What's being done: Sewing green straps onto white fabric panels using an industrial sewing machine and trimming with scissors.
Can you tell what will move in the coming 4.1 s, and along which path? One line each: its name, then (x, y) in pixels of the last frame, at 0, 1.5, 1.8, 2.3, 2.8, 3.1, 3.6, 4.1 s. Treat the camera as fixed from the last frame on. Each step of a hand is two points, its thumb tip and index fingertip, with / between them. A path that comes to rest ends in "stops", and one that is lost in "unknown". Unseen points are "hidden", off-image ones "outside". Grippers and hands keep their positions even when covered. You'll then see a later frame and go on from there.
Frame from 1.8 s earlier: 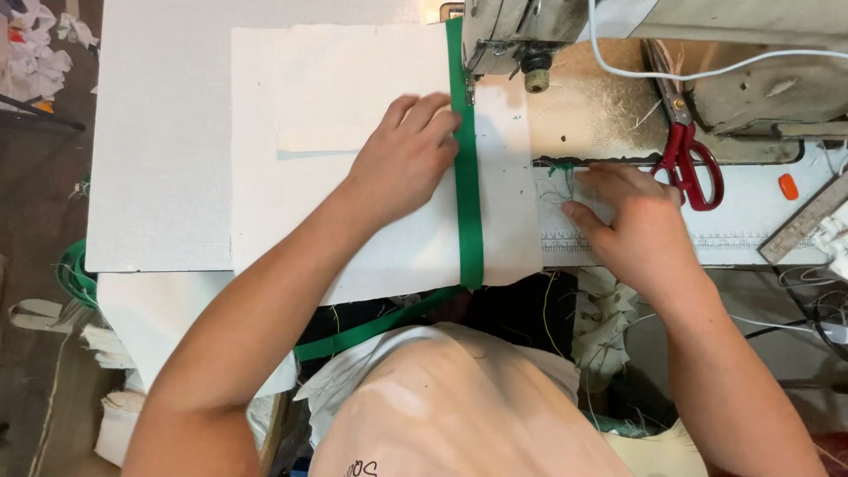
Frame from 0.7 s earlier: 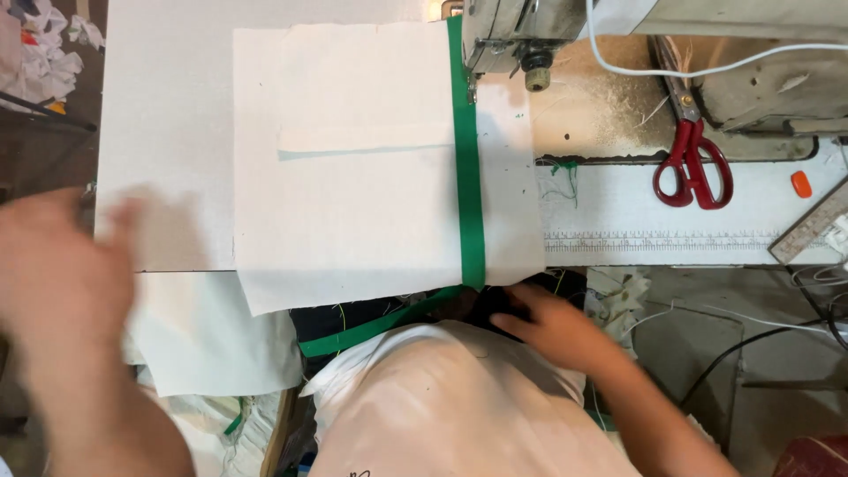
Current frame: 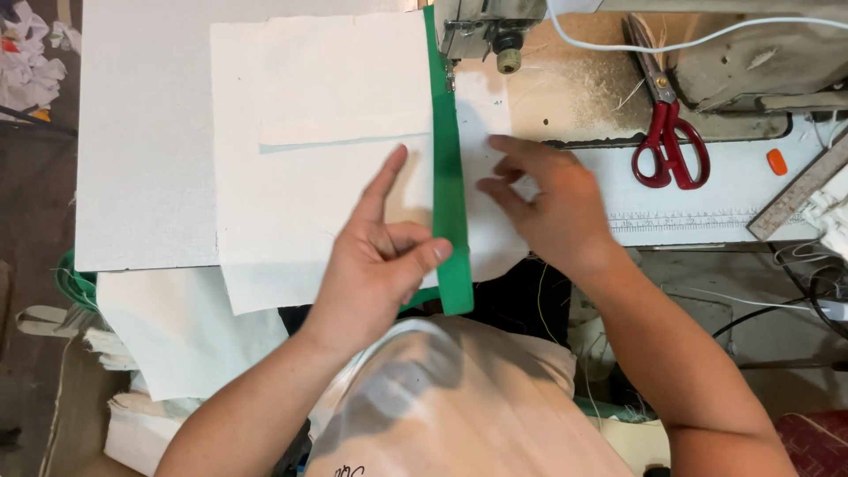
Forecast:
white fabric panel with pocket: (364, 152) (367, 98) (365, 104) (365, 104) (362, 107) (361, 102) (365, 84) (363, 40)
long green strap: (453, 238) (452, 204) (496, 193) (529, 188) (460, 220) (455, 217) (451, 197) (450, 167)
left hand: (444, 245)/(399, 149) (446, 131)/(438, 83) (425, 204)/(407, 123) (411, 215)/(408, 179) (446, 166)/(439, 127) (454, 177)/(441, 125) (455, 168)/(444, 106) (455, 130)/(448, 48)
right hand: (483, 186)/(491, 146) (461, 196)/(453, 148) (486, 205)/(479, 156) (513, 178)/(509, 153) (484, 229)/(459, 213) (474, 236)/(455, 214) (461, 245)/(454, 195) (453, 228)/(450, 156)

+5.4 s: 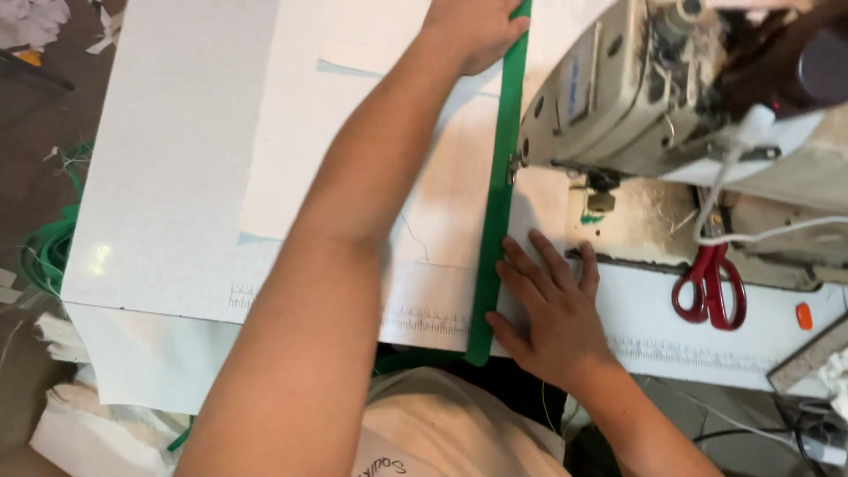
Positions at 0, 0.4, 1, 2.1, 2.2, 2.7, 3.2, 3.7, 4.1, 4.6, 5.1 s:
white fabric panel with pocket: (417, 93) (432, 95) (437, 180) stops
long green strap: (496, 225) (491, 237) (490, 270) stops
metal ruler: (815, 354) (815, 354) outside hidden hidden (458, 331) (454, 337) (454, 341) stops
left hand: (524, 26)/(510, 23) (494, 112)/(482, 42) (441, 350)/(441, 283) (410, 353)/(372, 278) (405, 344)/(369, 266) (459, 304)/(462, 235) (456, 268)/(465, 231) (460, 280)/(465, 234) (461, 285)/(468, 233) (462, 290)/(467, 235) (464, 294)/(466, 236)
right hand: (489, 313)/(497, 269) (541, 238)/(563, 184) (805, 347)/(802, 347) unknown

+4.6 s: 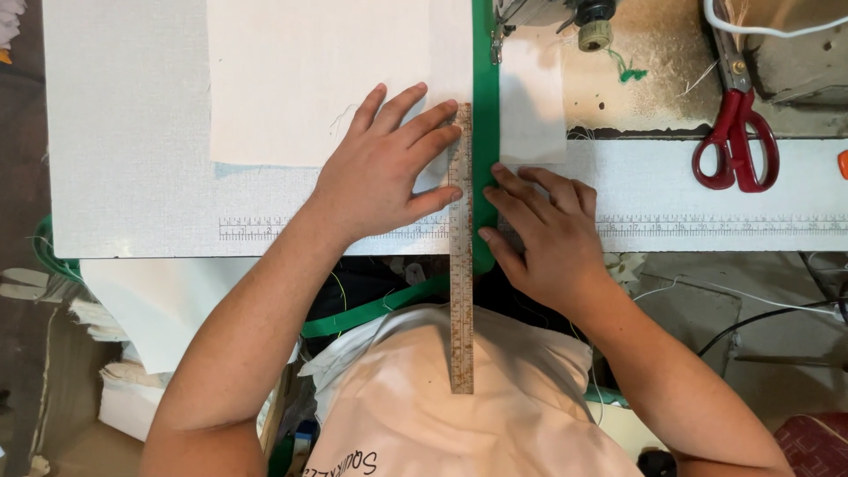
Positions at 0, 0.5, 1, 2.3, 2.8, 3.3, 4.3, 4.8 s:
metal ruler: (460, 248) (461, 249) (461, 248) (461, 252) (459, 250) (460, 250) (455, 262) outside
orange tailor's chalk: (843, 164) (843, 164) (843, 164) (773, 135) (478, 94) (476, 97) (826, 173) (826, 173)
left hand: (460, 192)/(457, 131) (463, 196)/(457, 133) (462, 194)/(458, 133) (474, 195)/(475, 143) (476, 192)/(471, 143) (475, 194)/(472, 142) (457, 195)/(450, 97) (475, 192)/(472, 137)
right hand: (483, 226)/(489, 193) (483, 227)/(488, 190) (484, 226)/(488, 192) (766, 148)/(777, 136) (494, 93)/(484, 92) (493, 91)/(483, 94) (453, 342)/(473, 355) outside

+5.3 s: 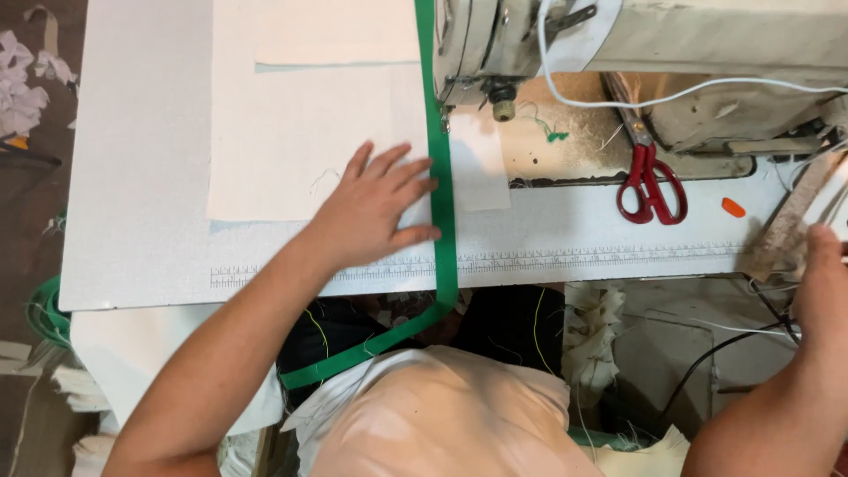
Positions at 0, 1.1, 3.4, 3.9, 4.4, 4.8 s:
white fabric panel with pocket: (355, 73) (358, 74) (354, 41) (356, 39) (322, 152) (349, 203)
long green strap: (444, 209) (447, 202) (443, 170) (442, 170) (501, 177) (485, 128)
metal ruler: (792, 216) (766, 182) stops
left hand: (440, 235)/(437, 183) (448, 199)/(436, 150) (446, 152)/(435, 104) (437, 111)/(437, 62) (355, 80)/(340, 49) (385, 165)/(367, 115)
right hand: (822, 224)/(814, 252) (451, 249)/(453, 199) unknown

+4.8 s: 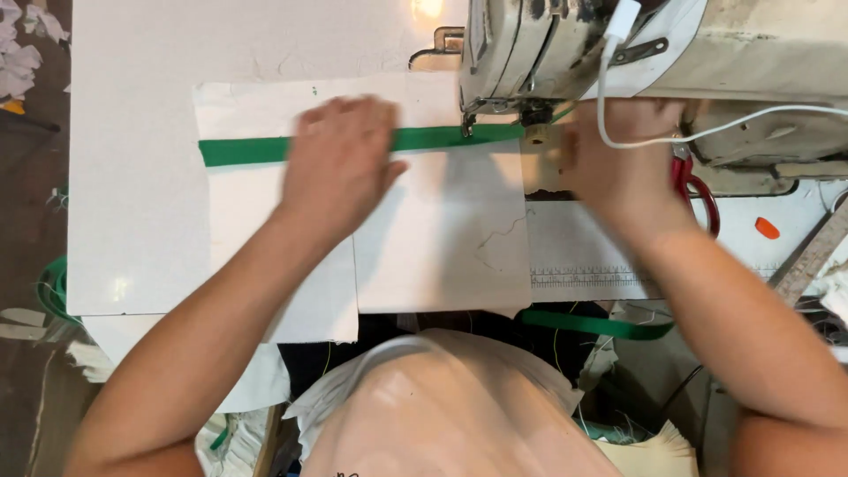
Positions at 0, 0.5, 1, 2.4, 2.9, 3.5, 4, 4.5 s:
white fabric panel with pocket: (364, 205) (356, 196) (356, 197) (357, 186) (358, 182) (357, 193) (452, 222) (491, 240)
long green strap: (514, 131) (491, 134) (507, 135) (504, 117) (505, 117) (504, 122) (431, 137) (439, 162)
left hand: (404, 166)/(386, 112) (446, 166)/(457, 148) (443, 166)/(457, 148) (442, 149)/(457, 131) (444, 146)/(458, 129) (338, 109)/(358, 82) (351, 230)/(354, 195) (427, 207)/(444, 154)
right hand: (574, 155)/(583, 144) (479, 194)/(489, 143) (774, 163)/(771, 171) unknown

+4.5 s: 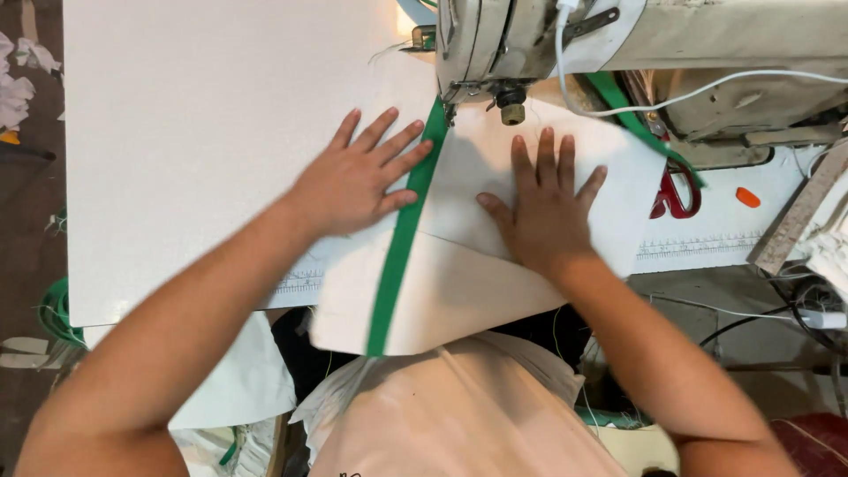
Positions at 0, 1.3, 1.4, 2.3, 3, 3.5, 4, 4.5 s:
white fabric panel with pocket: (484, 225) (529, 200) (534, 196) (527, 190) (521, 134) (521, 132) (523, 114) (527, 90)
long green strap: (428, 152) (443, 165) (450, 165) (447, 165) (443, 145) (446, 147) (444, 134) (441, 123)
left hand: (420, 197)/(432, 145) (463, 200)/(442, 131) (468, 213)/(440, 138) (464, 281)/(454, 213) (454, 209)/(446, 149) (456, 241)/(441, 182) (455, 227)/(439, 161) (451, 171)/(436, 108)
right hand: (483, 194)/(518, 141) (720, 161)/(743, 133) (639, 201)/(648, 167) (470, 282)/(465, 221) (455, 213)/(454, 153) (478, 267)/(460, 243) (474, 253)/(460, 225) (473, 204)/(457, 173)

